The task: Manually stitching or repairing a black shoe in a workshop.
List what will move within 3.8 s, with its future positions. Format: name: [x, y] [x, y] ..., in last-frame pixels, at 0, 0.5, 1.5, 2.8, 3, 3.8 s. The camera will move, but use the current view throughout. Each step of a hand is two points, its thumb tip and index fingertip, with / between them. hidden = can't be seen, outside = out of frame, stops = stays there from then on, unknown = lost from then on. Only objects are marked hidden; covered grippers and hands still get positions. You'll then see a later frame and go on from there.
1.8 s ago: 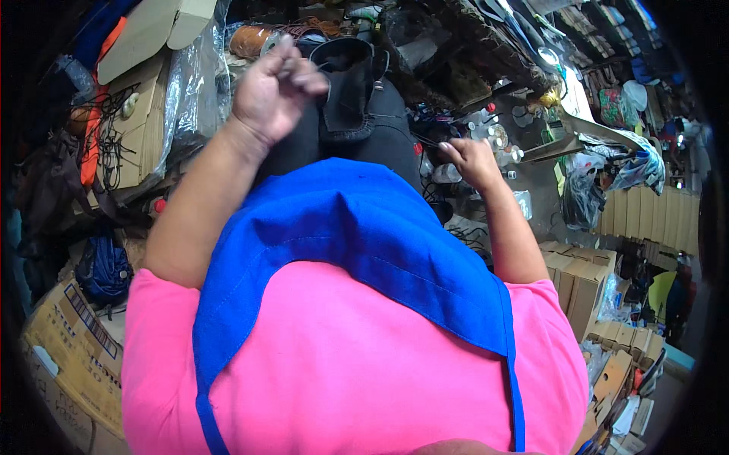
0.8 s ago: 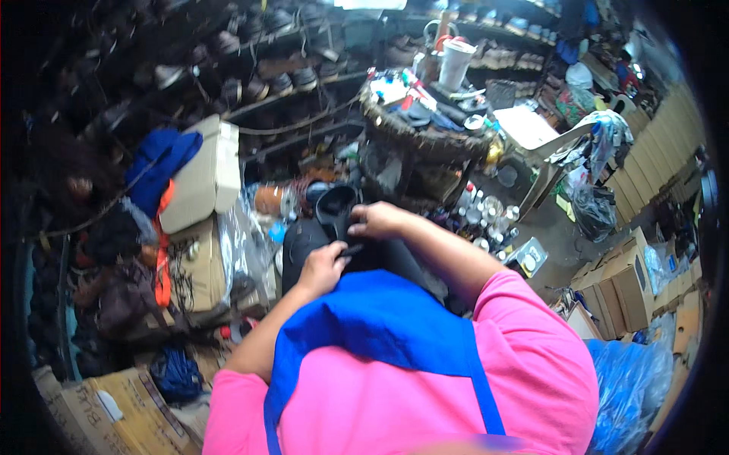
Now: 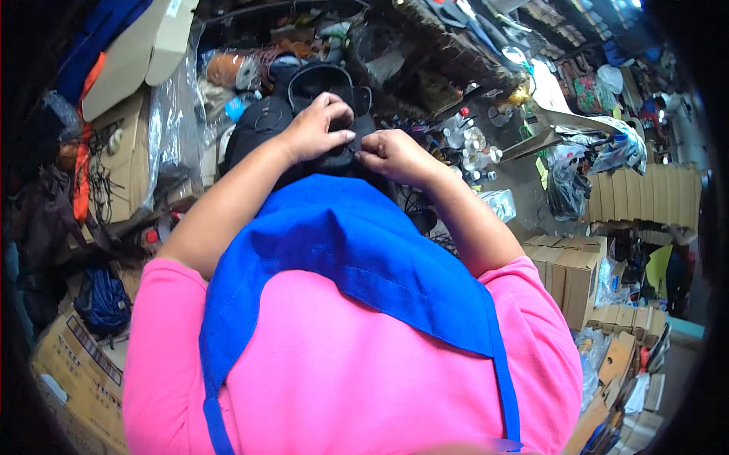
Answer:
black leather shoe: [328, 105] [329, 116] stops
metal sewing needle: hidden [368, 142] [352, 141] [341, 147] [340, 146] [334, 145]
metal sewing needle: hidden hidden hidden [326, 145] [327, 145] [349, 146]
left hand: [348, 138]/[347, 121] [344, 132]/[347, 123] [333, 141]/[347, 131] [309, 151]/[318, 143] [309, 150]/[319, 143] [315, 152]/[321, 137]
right hand: [358, 159]/[372, 158] [385, 151]/[382, 146] [370, 145]/[359, 138] [373, 148]/[349, 142] [374, 147]/[349, 141] [355, 150]/[347, 139]

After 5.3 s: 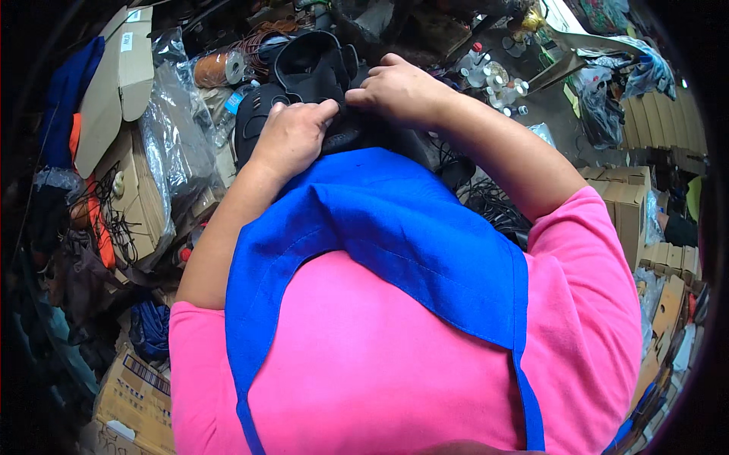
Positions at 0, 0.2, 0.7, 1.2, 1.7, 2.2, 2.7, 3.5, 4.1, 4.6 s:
metal sewing needle: hidden [401, 77] [352, 125] [418, 97] [360, 107] hidden hidden [438, 114] [414, 110] [384, 105]
black stitching thread: hidden [348, 111] [329, 115] [351, 113] [360, 112] hidden hidden [339, 113] [357, 112] [368, 113]
left hand: [318, 123]/[326, 118] [257, 148]/[265, 136] [256, 138]/[267, 128] [214, 121]/[209, 100] [345, 110]/[346, 96] [331, 116]/[347, 106] [323, 121]/[318, 86] [186, 102]/[194, 135] [318, 98]/[317, 76] [344, 100]/[337, 81]
right hand: [374, 107]/[369, 103] [414, 95]/[410, 90] [370, 118]/[373, 113] [438, 104]/[431, 92] [374, 107]/[363, 102] [364, 115]/[364, 113] [364, 112]/[363, 107] [450, 120]/[465, 126] [389, 95]/[388, 79] [400, 120]/[410, 115]

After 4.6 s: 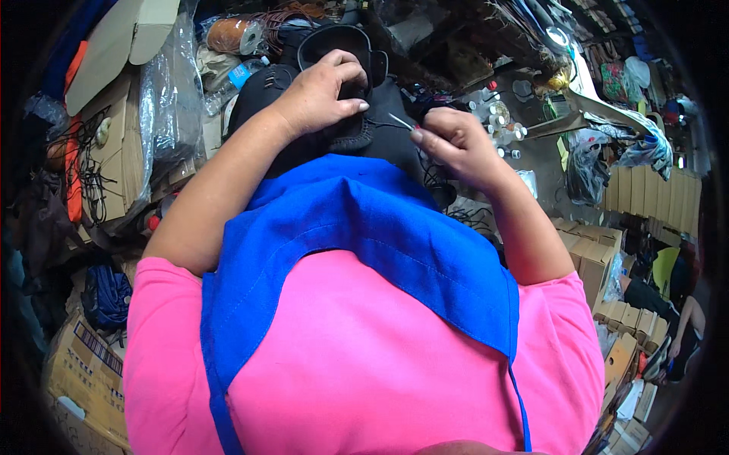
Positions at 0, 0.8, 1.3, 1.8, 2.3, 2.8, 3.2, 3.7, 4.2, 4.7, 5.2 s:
metal sewing needle: hidden hidden hidden hidden hidden [333, 128] [328, 120] [343, 112] [343, 113] [352, 114] [367, 117]
metal sewing needle: [401, 122] [374, 113] [371, 113] [369, 113] [367, 112] [355, 113] [352, 113] [360, 115] [360, 116] [363, 114] [349, 115]
black stitching thread: [383, 125] [374, 121] [355, 116] [356, 117] [355, 116] [339, 114] [336, 113] [372, 123] [372, 124] [373, 123] hidden
left hand: [360, 105]/[359, 83] [350, 99]/[365, 96] [352, 100]/[367, 96] [349, 107]/[368, 98] [349, 108]/[368, 97] [303, 129]/[324, 118] [308, 122]/[314, 114] [321, 117]/[333, 109] [320, 117]/[332, 110] [336, 120]/[342, 112] [345, 124]/[341, 111]
right hand: [413, 141]/[423, 138] [397, 124]/[387, 111] [391, 123]/[383, 112] [391, 117]/[382, 108] [377, 120]/[374, 111] [387, 139]/[368, 119] [384, 139]/[365, 120] [391, 113]/[370, 109] [386, 114]/[370, 111] [384, 123]/[368, 111] [370, 118]/[366, 111]

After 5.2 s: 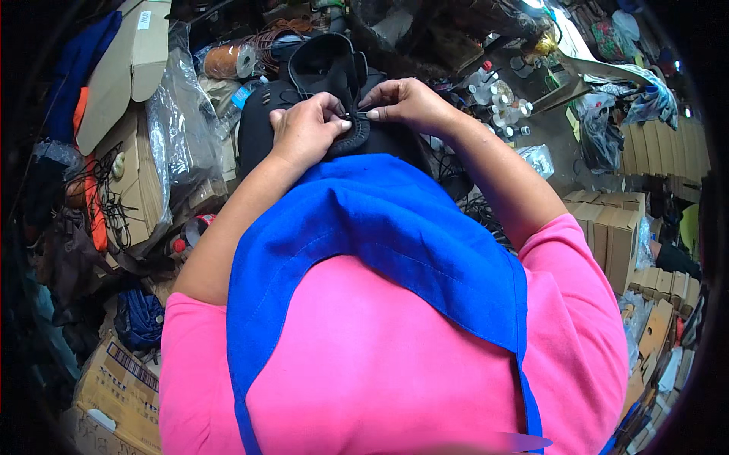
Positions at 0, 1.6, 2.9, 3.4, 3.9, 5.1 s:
metal sewing needle: [363, 115] hidden [536, 130] [378, 85] [407, 74] [362, 115]
black stitching thread: hidden [307, 95] [340, 114] [370, 113] [361, 114] hidden
left hand: [344, 126]/[338, 114] [334, 122]/[337, 119] [81, 217]/[71, 207] [333, 102]/[348, 82] [314, 95]/[312, 72] [349, 115]/[360, 107]
right hand: [366, 116]/[362, 110] [379, 115]/[372, 109] [539, 139]/[534, 130] [385, 87]/[371, 74] [414, 92]/[400, 63] [390, 123]/[371, 115]

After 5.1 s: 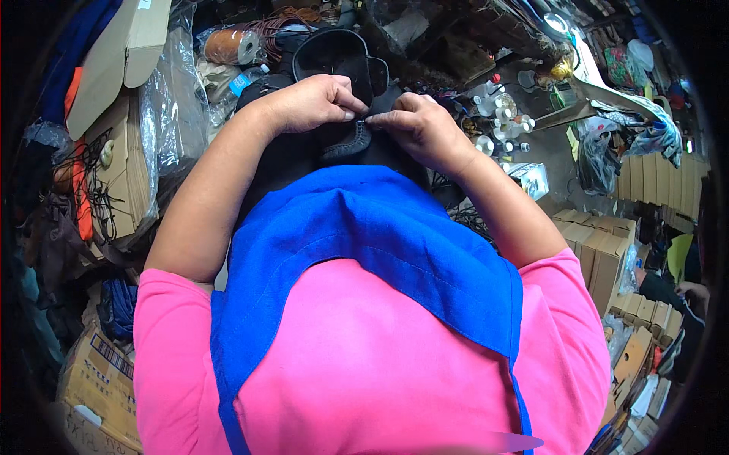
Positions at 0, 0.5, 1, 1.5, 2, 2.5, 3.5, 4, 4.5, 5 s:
metal sewing needle: [363, 121] hidden hidden hidden hidden hidden hidden [389, 112] [375, 110] [375, 111]
black stitching thread: hidden hidden [370, 124] [388, 121] [381, 121] [345, 113] [361, 119] [370, 122] stops
left hand: [349, 120]/[362, 112] [343, 119]/[358, 104] [329, 131]/[333, 99] [326, 129]/[322, 118] [215, 54]/[235, 83] [229, 101]/[236, 103] [358, 101]/[358, 73] [354, 99]/[354, 82] [356, 99]/[360, 87] [358, 100]/[366, 92]
right hand: [392, 132]/[373, 122] [379, 121]/[376, 119] [391, 115]/[391, 115] [437, 128]/[440, 128] [423, 133]/[427, 136] [481, 104]/[475, 92] [371, 122]/[382, 110] [411, 132]/[417, 128] [401, 120]/[391, 108] [400, 118]/[389, 105]

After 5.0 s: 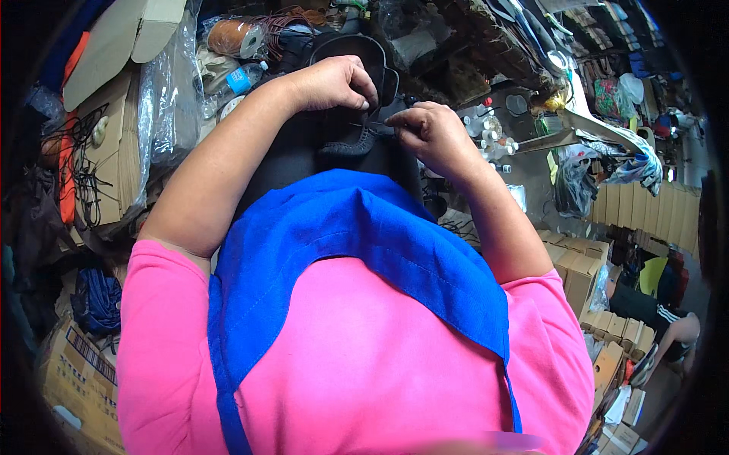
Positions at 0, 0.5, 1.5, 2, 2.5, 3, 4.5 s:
metal sewing needle: [378, 123] [374, 116] [370, 118] [361, 118] [357, 120] [355, 120] [363, 121]
metal sewing needle: hidden hidden hidden hidden [292, 128] [329, 123] [351, 120]
black stitching thread: [378, 132] [374, 130] [358, 125] [350, 123] [327, 118] [341, 120] [371, 130]
left hand: [362, 110]/[371, 104] [361, 110]/[371, 105] [350, 121]/[375, 106] [322, 93]/[342, 75] [269, 135]/[286, 128] [310, 129]/[319, 122] [334, 121]/[341, 117]
right hand: [402, 133]/[392, 120] [399, 128]/[383, 117] [387, 131]/[378, 120] [382, 132]/[374, 120] [384, 149]/[368, 128] [385, 148]/[368, 127] [385, 129]/[370, 122]

